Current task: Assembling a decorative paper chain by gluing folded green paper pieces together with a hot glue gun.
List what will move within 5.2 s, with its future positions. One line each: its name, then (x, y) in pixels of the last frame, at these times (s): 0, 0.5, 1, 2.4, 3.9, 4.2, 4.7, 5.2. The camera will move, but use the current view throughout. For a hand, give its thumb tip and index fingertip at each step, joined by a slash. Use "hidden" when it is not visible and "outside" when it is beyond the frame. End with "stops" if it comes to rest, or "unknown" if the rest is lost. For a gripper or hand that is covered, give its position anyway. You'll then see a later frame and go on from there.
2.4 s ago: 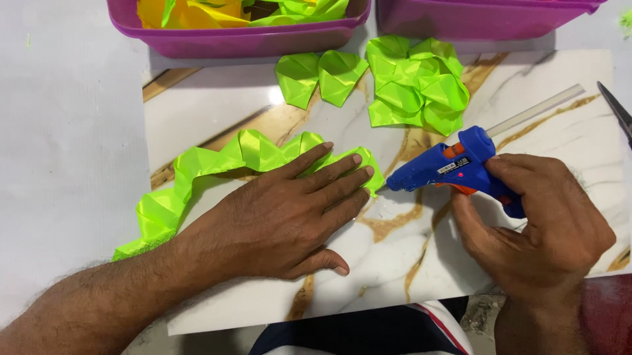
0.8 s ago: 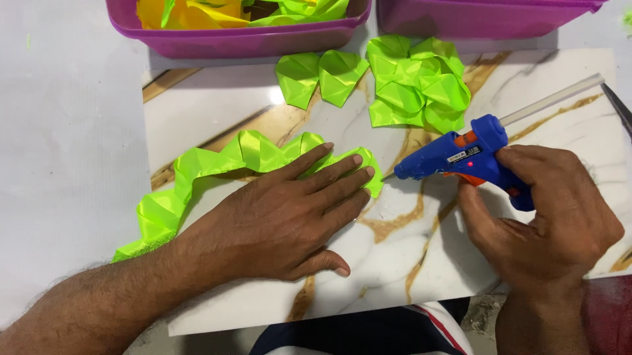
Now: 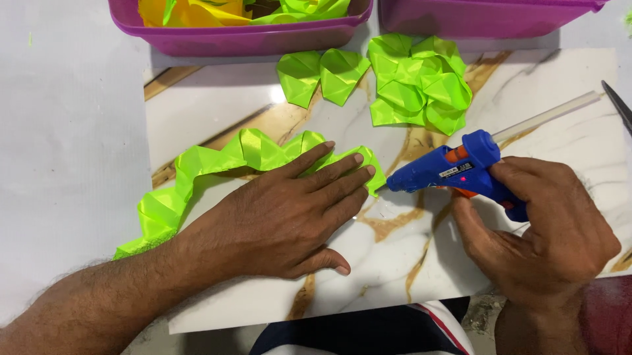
blue hot glue gun: (461, 171) (465, 168) (474, 161) (461, 172) (546, 138) (526, 154) (527, 160) (522, 166)
right hand: (460, 189)/(502, 169) (462, 187)/(504, 169) (467, 181)/(508, 164) (459, 191)/(500, 174) (524, 174)/(569, 154) (518, 172)/(553, 158) (510, 161)/(534, 139) (385, 98)/(364, 79)

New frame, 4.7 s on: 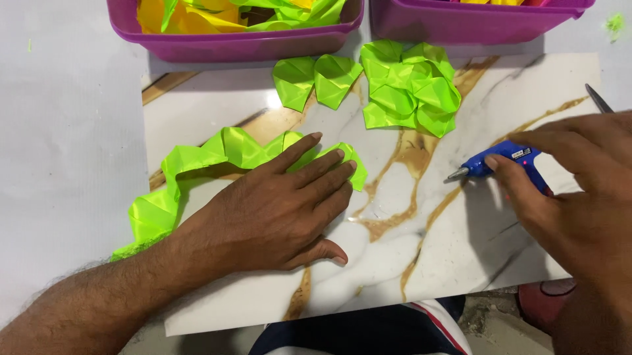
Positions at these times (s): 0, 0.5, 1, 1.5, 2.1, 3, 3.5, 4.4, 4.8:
folded green paper piece: (335, 80) (333, 83) (400, 170) (388, 228) (374, 214) (374, 204) (375, 204) (373, 201) (373, 198)
left hand: (347, 264)/(341, 187) (347, 265)/(338, 190) (344, 262)/(336, 188) (341, 264)/(332, 195) (337, 266)/(333, 195) (337, 271)/(333, 198) (335, 270)/(331, 198) (336, 272)/(337, 199) (337, 274)/(343, 198)
right hand: (498, 162)/(521, 140) (375, 99)/(355, 80) (418, 183)/(422, 173) (400, 249)/(388, 206) (391, 214)/(392, 199) (370, 201)/(378, 188) stops

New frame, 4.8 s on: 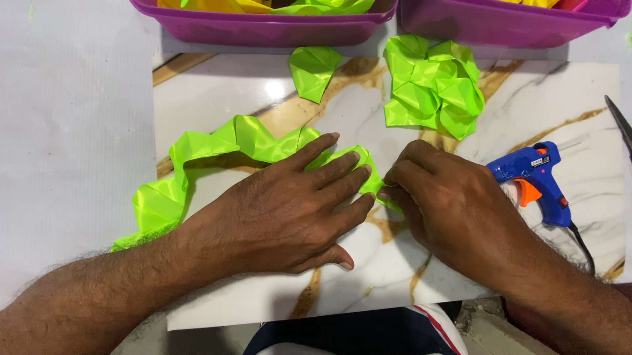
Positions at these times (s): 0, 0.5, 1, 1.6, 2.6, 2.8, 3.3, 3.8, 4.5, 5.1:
folded green paper piece: (390, 198) (388, 193) (393, 190) stops
left hand: (351, 274)/(360, 197) (349, 275)/(362, 194) (350, 276)/(364, 194) (351, 276)/(362, 195) (350, 275)/(359, 192) (350, 275)/(357, 194) (349, 274)/(359, 194) (353, 276)/(359, 194) (353, 281)/(359, 193) (354, 282)/(343, 202)
right hand: (389, 201)/(395, 185) (389, 201)/(389, 177) (394, 209)/(381, 183) (405, 212)/(381, 184) (403, 216)/(379, 184) (404, 217)/(379, 185) (402, 221)/(377, 187) (400, 220)/(373, 188) (396, 228)/(373, 196) (400, 227)/(375, 196)

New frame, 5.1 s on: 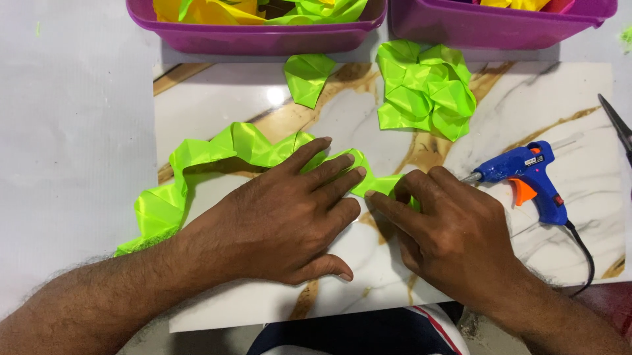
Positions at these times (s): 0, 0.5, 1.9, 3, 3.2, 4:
left hand: (351, 283)/(340, 203) (351, 282)/(340, 204) (355, 279)/(352, 197) (357, 271)/(354, 192) (357, 273)/(353, 192) (353, 248)/(339, 194)
right hand: (397, 227)/(371, 197) (394, 222)/(370, 195) (372, 203)/(378, 192) (376, 203)/(376, 188) (378, 207)/(377, 190) (400, 211)/(403, 188)

